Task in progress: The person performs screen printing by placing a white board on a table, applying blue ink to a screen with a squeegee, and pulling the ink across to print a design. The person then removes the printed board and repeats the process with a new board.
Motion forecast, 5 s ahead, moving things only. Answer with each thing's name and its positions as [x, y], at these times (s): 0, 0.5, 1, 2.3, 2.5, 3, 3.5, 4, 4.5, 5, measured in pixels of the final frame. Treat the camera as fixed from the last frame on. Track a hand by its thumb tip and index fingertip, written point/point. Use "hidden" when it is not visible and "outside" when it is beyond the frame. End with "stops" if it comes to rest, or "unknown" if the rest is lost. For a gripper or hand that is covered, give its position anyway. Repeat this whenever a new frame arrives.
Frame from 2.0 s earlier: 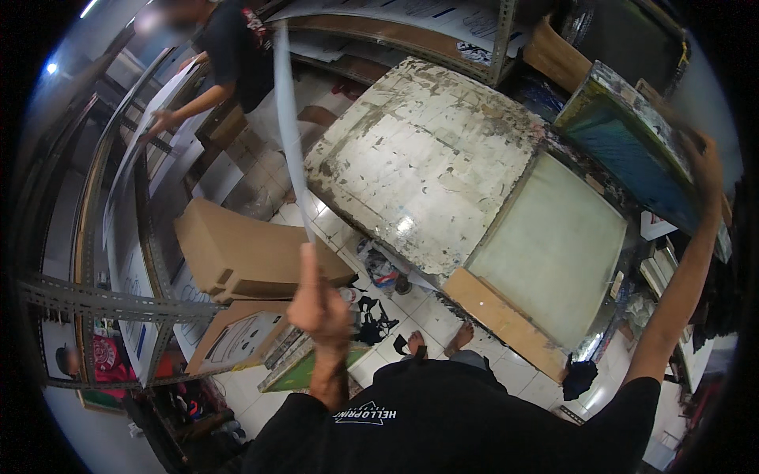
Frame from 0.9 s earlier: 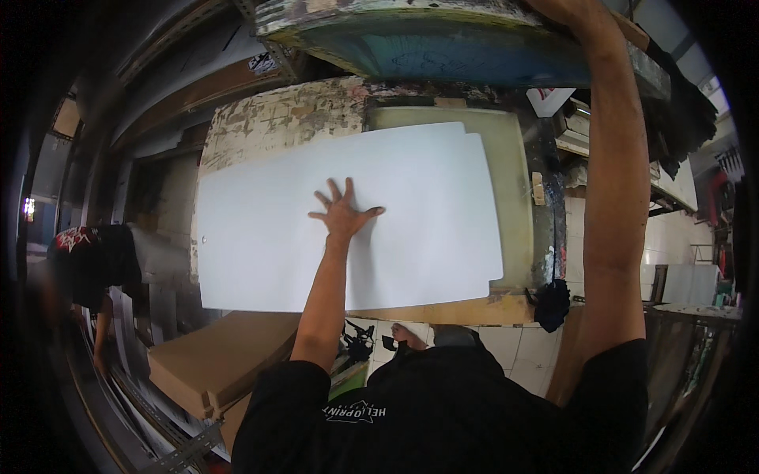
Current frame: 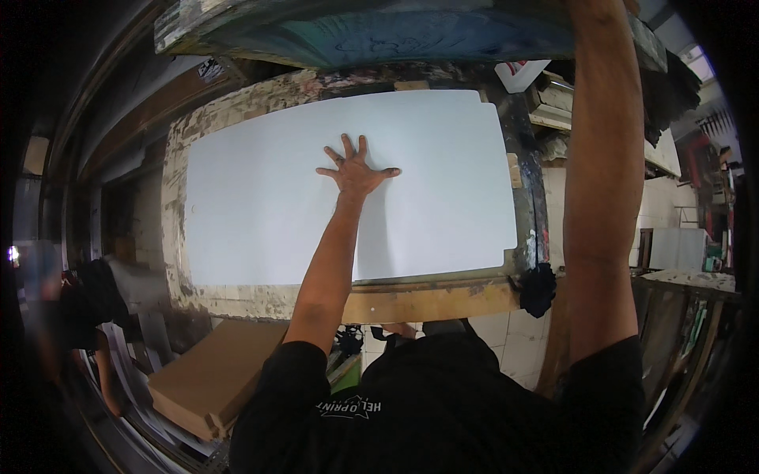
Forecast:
screen printing frame with blue ink: [403, 30] [404, 32] [413, 176] [420, 176] [417, 180] [416, 173] [421, 175] [420, 185] [426, 74] [420, 43]
wooden squeegee: [612, 8] [604, 12] [457, 230] [425, 118] [419, 96] [415, 77] [430, 138] [455, 253] [604, 49] outside
white board with brown back: [353, 192] [343, 187] [268, 200] stops
left hand: [398, 175]/[360, 139] [402, 168]/[366, 133] [354, 261]/[300, 234] [367, 290]/[332, 273] [367, 293]/[332, 277] [367, 290]/[331, 276] [360, 290]/[327, 274] [355, 272]/[306, 258] [181, 311]/[157, 314] [204, 403]/[189, 412]
right hand: outside outside [442, 233]/[432, 205] [419, 126]/[405, 96] [411, 100]/[396, 73] [403, 78]/[387, 63] [418, 141]/[403, 124] [445, 264]/[427, 235] [452, 7]/outside outside

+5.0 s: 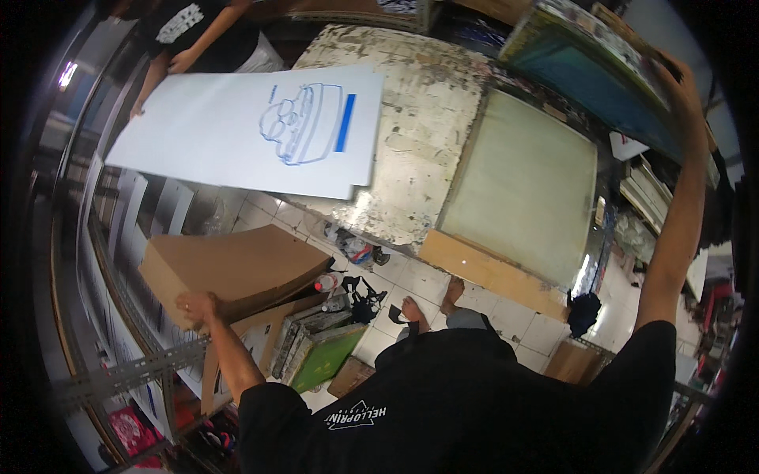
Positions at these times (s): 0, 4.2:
left hand: [200, 293]/[178, 294] [219, 275]/[207, 268]

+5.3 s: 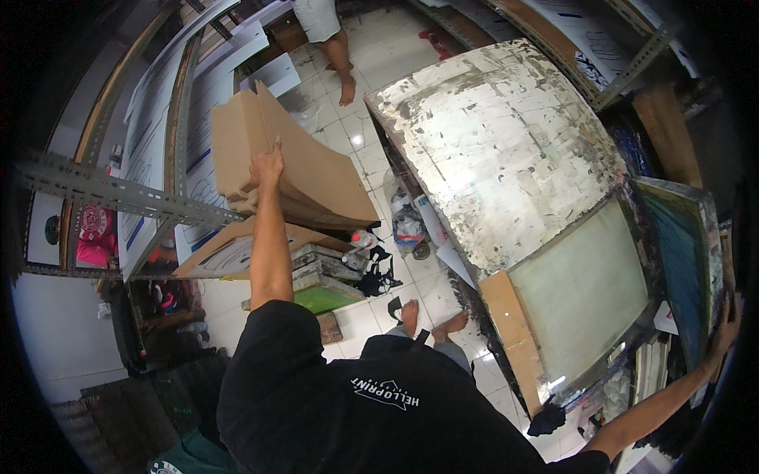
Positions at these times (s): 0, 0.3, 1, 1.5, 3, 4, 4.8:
screen printing frame with blue ink: hidden [682, 264] [689, 267] [701, 281] [707, 280] [604, 295] [599, 290]
wooden squeegee: hidden [725, 299] [725, 288] [731, 296] hidden [566, 334] [622, 283]
white board with brown back: [306, 160] [311, 154] [484, 112] [509, 231] [552, 232] [541, 176] [541, 176]
left hand: [284, 147]/[269, 152] [280, 143]/[271, 141] [506, 252]/[528, 226] [548, 318]/[569, 274] [603, 265]/[610, 226] [512, 287]/[522, 258] [512, 293]/[519, 264]

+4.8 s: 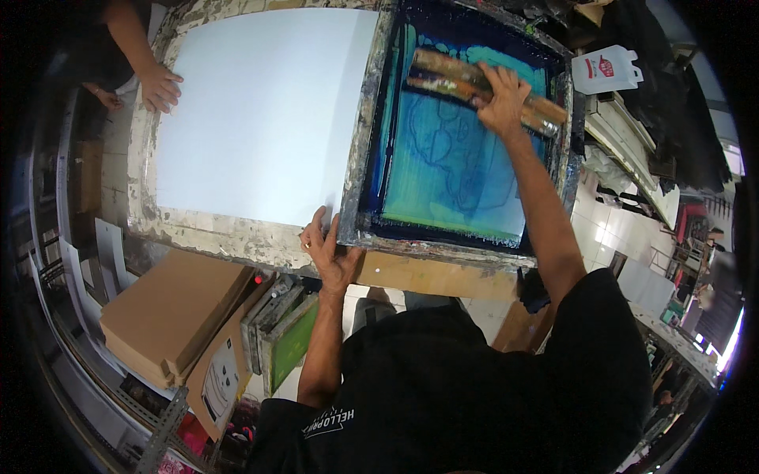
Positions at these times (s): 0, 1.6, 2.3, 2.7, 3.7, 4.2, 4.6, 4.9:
screen printing frame with blue ink: [460, 133] [495, 151] [626, 83] [596, 36] [560, 10] [563, 10] [576, 8] [604, 22]
wooden squeegee: [486, 91] [507, 237] hidden hidden hidden hidden hidden hidden
white board with brown back: hidden hidden [178, 304] [177, 301] [174, 311] [144, 336] [177, 201] [271, 180]
left hand: [364, 242]/[339, 215] [365, 237]/[323, 206] [142, 323]/[129, 344] [159, 330]/[141, 343] [183, 348]/[181, 345] [183, 392]/[172, 386] [276, 328]/[252, 312] [448, 271]/[447, 235]
right hand: [475, 100]/[478, 64] [489, 239]/[487, 210] unknown

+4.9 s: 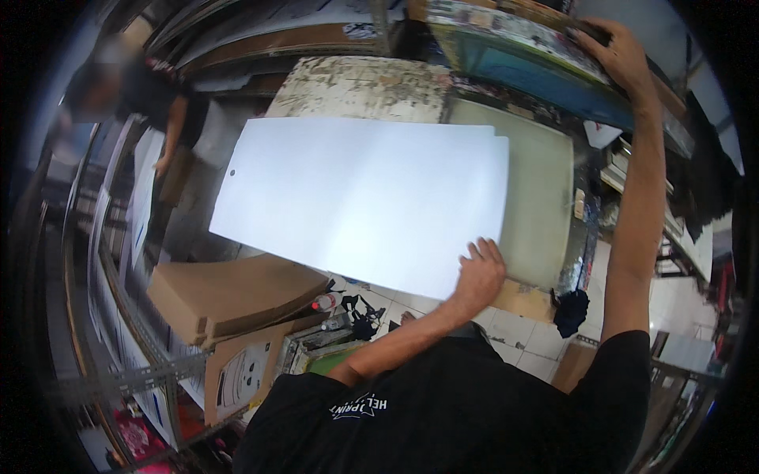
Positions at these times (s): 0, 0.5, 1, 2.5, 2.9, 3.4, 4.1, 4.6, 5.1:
screen printing frame with blue ink: [546, 65] [559, 67] [564, 67] [532, 148] [510, 173] [506, 176] [500, 179] [502, 180] [509, 175]
wooden squeegee: [581, 26] [656, 82] [661, 85] [559, 167] [508, 233] [514, 193] [520, 114] [521, 117] [522, 195]
white board with brown back: [362, 199] [398, 197] [443, 173] [367, 150] stops
left hand: [489, 271]/[488, 238] [412, 193]/[385, 158] [458, 168]/[434, 134] [445, 174]/[403, 136] [428, 248]/[409, 220] [424, 253]/[409, 228] [421, 258]/[408, 232] [421, 258]/[405, 233] [426, 247]/[404, 219]
right hand: [578, 34]/[580, 20] [564, 27]/[580, 23] [564, 25]/[580, 26] [548, 169]/[549, 144] [502, 237]/[496, 211] [509, 201]/[506, 170] [514, 120]/[509, 92] [514, 115]/[506, 99] [515, 198]/[506, 176]

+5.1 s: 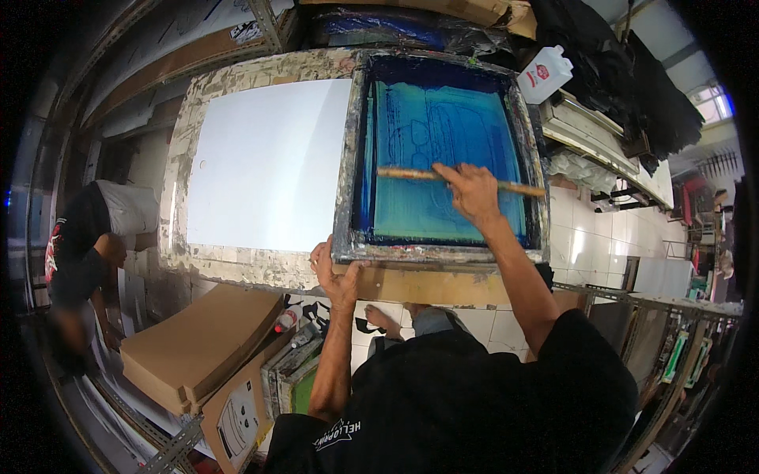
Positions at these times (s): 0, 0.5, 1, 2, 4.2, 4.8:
screen printing frame with blue ink: [441, 160] [468, 132] [493, 46] hidden hidden [478, 21]
wooden squeegee: [460, 181] [520, 126] [633, 53] hidden hidden outside
white board with brown back: hidden hidden hidden [191, 344] [95, 368] [261, 247]
left hand: [365, 261]/[333, 238] [341, 202]/[267, 166] [267, 353]/[248, 351] [179, 363]/[165, 366] [170, 396]/[148, 397] [419, 254]/[412, 227]
right hand: [452, 185]/[437, 164] [484, 149]/[493, 93] outside unknown

